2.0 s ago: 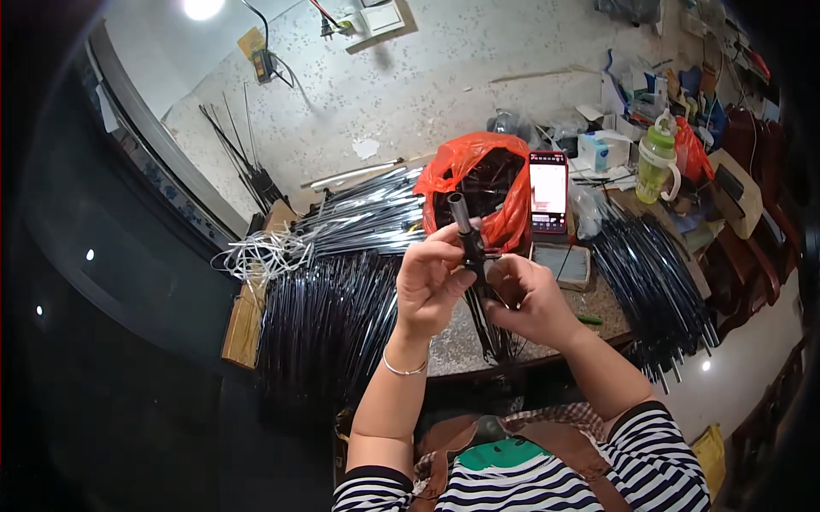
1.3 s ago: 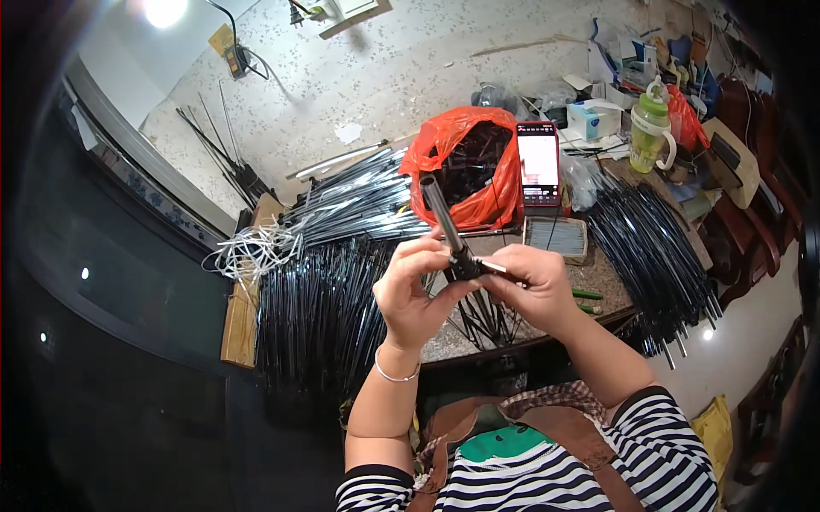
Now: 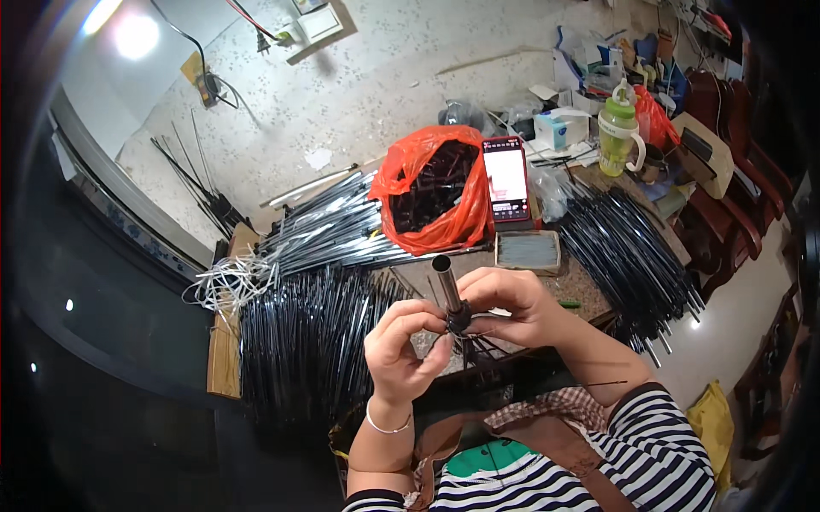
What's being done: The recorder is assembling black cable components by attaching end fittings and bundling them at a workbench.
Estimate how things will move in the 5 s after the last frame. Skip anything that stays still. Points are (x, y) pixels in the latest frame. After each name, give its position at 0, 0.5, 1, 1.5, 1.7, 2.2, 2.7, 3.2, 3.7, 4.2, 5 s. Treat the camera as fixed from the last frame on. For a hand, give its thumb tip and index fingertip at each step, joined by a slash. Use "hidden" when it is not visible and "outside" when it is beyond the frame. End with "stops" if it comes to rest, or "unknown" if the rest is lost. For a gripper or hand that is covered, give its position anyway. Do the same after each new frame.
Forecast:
umbrella frame with metal shaft and black ribs: (463, 333) (453, 332) (434, 344) (444, 334) (442, 335) (432, 340) (422, 345) (425, 368) (428, 363) (381, 349) (364, 372)
green-handled pincers: (564, 305) (564, 305) (564, 305) (564, 305) (564, 305) (564, 305) (564, 305) (564, 305) (564, 305) (510, 324) (467, 362)
left hand: (456, 345)/(448, 335) (444, 338)/(437, 330) (444, 356)/(434, 344) (443, 351)/(450, 319) (437, 347)/(427, 316) (436, 364)/(438, 328) (437, 363)/(431, 332) (472, 380)/(466, 364) (449, 339)/(412, 302) (427, 352)/(414, 311) (430, 410)/(390, 324)
right hand: (482, 341)/(471, 313) (466, 346)/(466, 323) (457, 354)/(457, 340) (469, 338)/(468, 313) (460, 351)/(456, 331) (455, 359)/(454, 347) (447, 354)/(447, 349) (446, 383)/(458, 343) (467, 372)/(458, 338) (557, 364)/(538, 341) (536, 398)/(529, 387)

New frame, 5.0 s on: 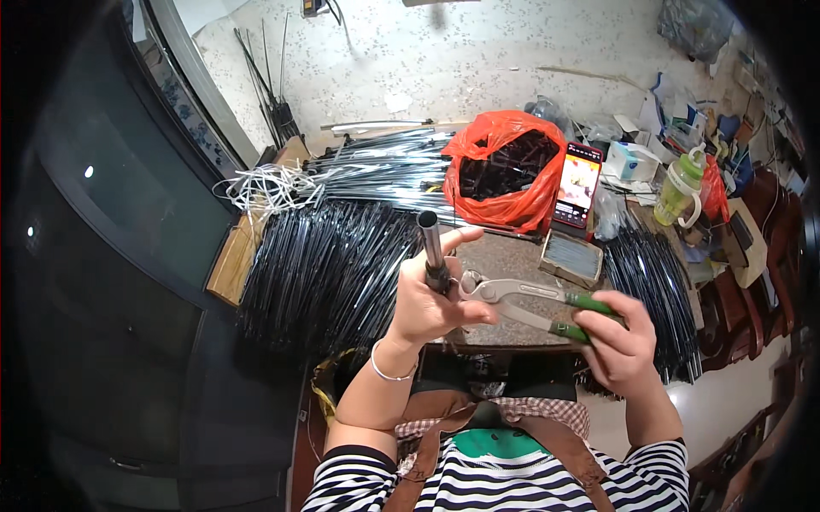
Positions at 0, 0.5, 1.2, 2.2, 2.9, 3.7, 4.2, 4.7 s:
umbrella frame with metal shaft and black ribs: (439, 284) (430, 269) (452, 300) (439, 299) (461, 280) (538, 246) (684, 280) hidden
green-handled pincers: (541, 307) (517, 301) (515, 362) (504, 332) (512, 322) (571, 290) stops
left hand: (504, 340)/(478, 246) (460, 296)/(470, 245) (502, 365)/(499, 294) (505, 320)/(489, 300) (508, 287)/(499, 279) (465, 228)/(516, 191) (461, 267)/(471, 267) (473, 301)/(456, 279)
right hand: (590, 364)/(591, 348) (556, 352)/(559, 310) (538, 422)/(525, 418) (509, 383)/(512, 372) (530, 367)/(532, 351) (562, 328)/(576, 272) (685, 277)/(693, 268) (597, 216)/(599, 190)

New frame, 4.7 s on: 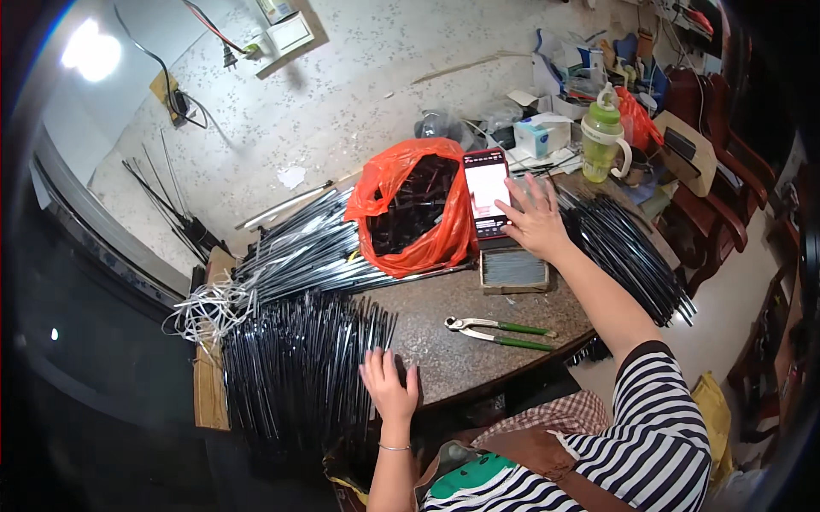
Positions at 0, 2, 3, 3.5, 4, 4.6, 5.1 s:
bunch of black umbrella ribs: hidden (378, 389) (452, 369) (463, 369) (376, 400) (290, 385) (288, 399)
left hand: (421, 378)/(395, 364) (414, 401)/(414, 394) (508, 480)/(507, 478) (439, 417)/(452, 416) (392, 392)/(394, 364) (306, 378)/(314, 354) (298, 385)/(321, 351)
right hand: (515, 240)/(506, 210) (496, 402)/(496, 350) (497, 413)/(496, 435) (516, 437)/(504, 454) (489, 481)/(469, 458) (524, 431)/(514, 444) (533, 399)/(520, 408)

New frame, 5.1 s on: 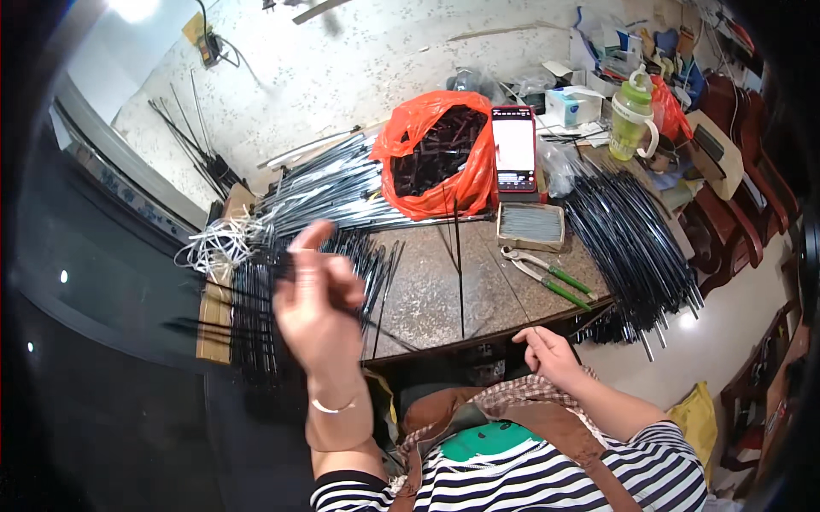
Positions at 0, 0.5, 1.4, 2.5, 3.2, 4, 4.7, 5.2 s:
bunch of black umbrella ribs: (301, 284) (455, 318) (450, 296) (447, 307) stops
left hand: (314, 267)/(342, 243) (488, 355)/(496, 353) (470, 307)/(477, 296) (465, 312)/(473, 301) (480, 319)/(483, 310) (481, 296)/(487, 289) (478, 303)/(481, 296) (482, 315)/(485, 309)
right hand: (539, 346)/(525, 356) (498, 308)/(498, 266) (484, 312)/(486, 308) (479, 319)/(486, 281) (460, 304)/(445, 293) (530, 249)/(532, 246) (486, 298)/(472, 286) (484, 301)/(470, 286)

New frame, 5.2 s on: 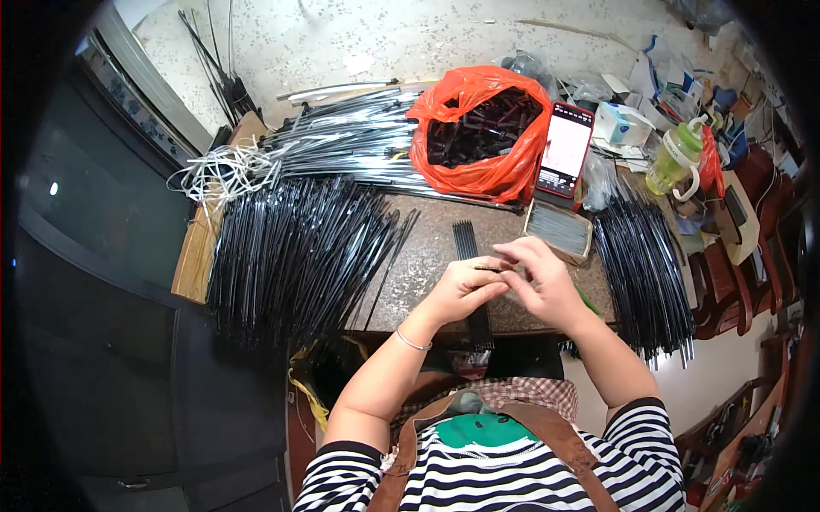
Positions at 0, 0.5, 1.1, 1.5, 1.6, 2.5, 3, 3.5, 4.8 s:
bunch of black umbrella ribs: (474, 284) (480, 297) (489, 315) (494, 345) (489, 357) (455, 359) (455, 362) (454, 367) (547, 254)
thin tie wire: hidden hidden hidden (525, 363) (516, 388) (435, 436) (437, 434) (437, 435) (605, 258)
left hand: (513, 304)/(517, 299) (502, 310)/(504, 296) (499, 407)/(538, 377) (507, 394)/(520, 338) (500, 395)/(515, 350) (472, 373)/(483, 353) (469, 371)/(484, 357) (475, 394)/(488, 360) (534, 308)/(532, 291)
right hand: (523, 290)/(513, 270) (507, 305)/(493, 298) (489, 304)/(479, 273) (557, 250)/(557, 247) (575, 254)/(578, 247) (524, 323)/(520, 315) (517, 314)/(521, 305) (540, 332)/(531, 323) (561, 270)/(538, 227)

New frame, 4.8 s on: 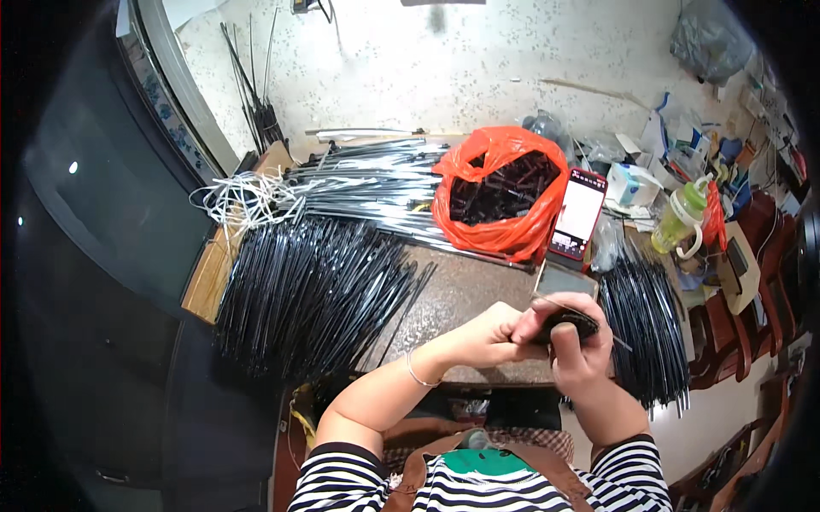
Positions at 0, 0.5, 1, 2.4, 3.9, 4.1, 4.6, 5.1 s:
bunch of black umbrella ribs: (559, 328) (586, 281) (619, 279) (546, 418) (566, 381) (571, 351) (538, 352) (524, 382)
thin tie wire: (607, 335) (628, 293) hidden (585, 349) (552, 323) (552, 326) (552, 331) (551, 337)
thin tie wire: hidden (537, 278) (588, 339) hidden hidden hidden hidden hidden
metal umbrella shaft with black fitting: hidden (379, 174) (334, 110) (516, 444) (551, 375) (560, 349) (533, 336) (522, 369)
left hand: (542, 371)/(542, 356) (398, 190)/(379, 200) (302, 116)/(315, 122) (524, 417)/(519, 372) (555, 371)/(602, 315) (567, 348)/(563, 274) (554, 348)/(526, 286) (550, 420)/(534, 333)
right hand: (572, 345)/(555, 308) (603, 306)/(584, 279) (630, 282)/(622, 250) (563, 401)/(559, 360) (606, 374)/(602, 310) (593, 344)/(616, 294) (561, 338)/(570, 296) (542, 408)/(546, 387)

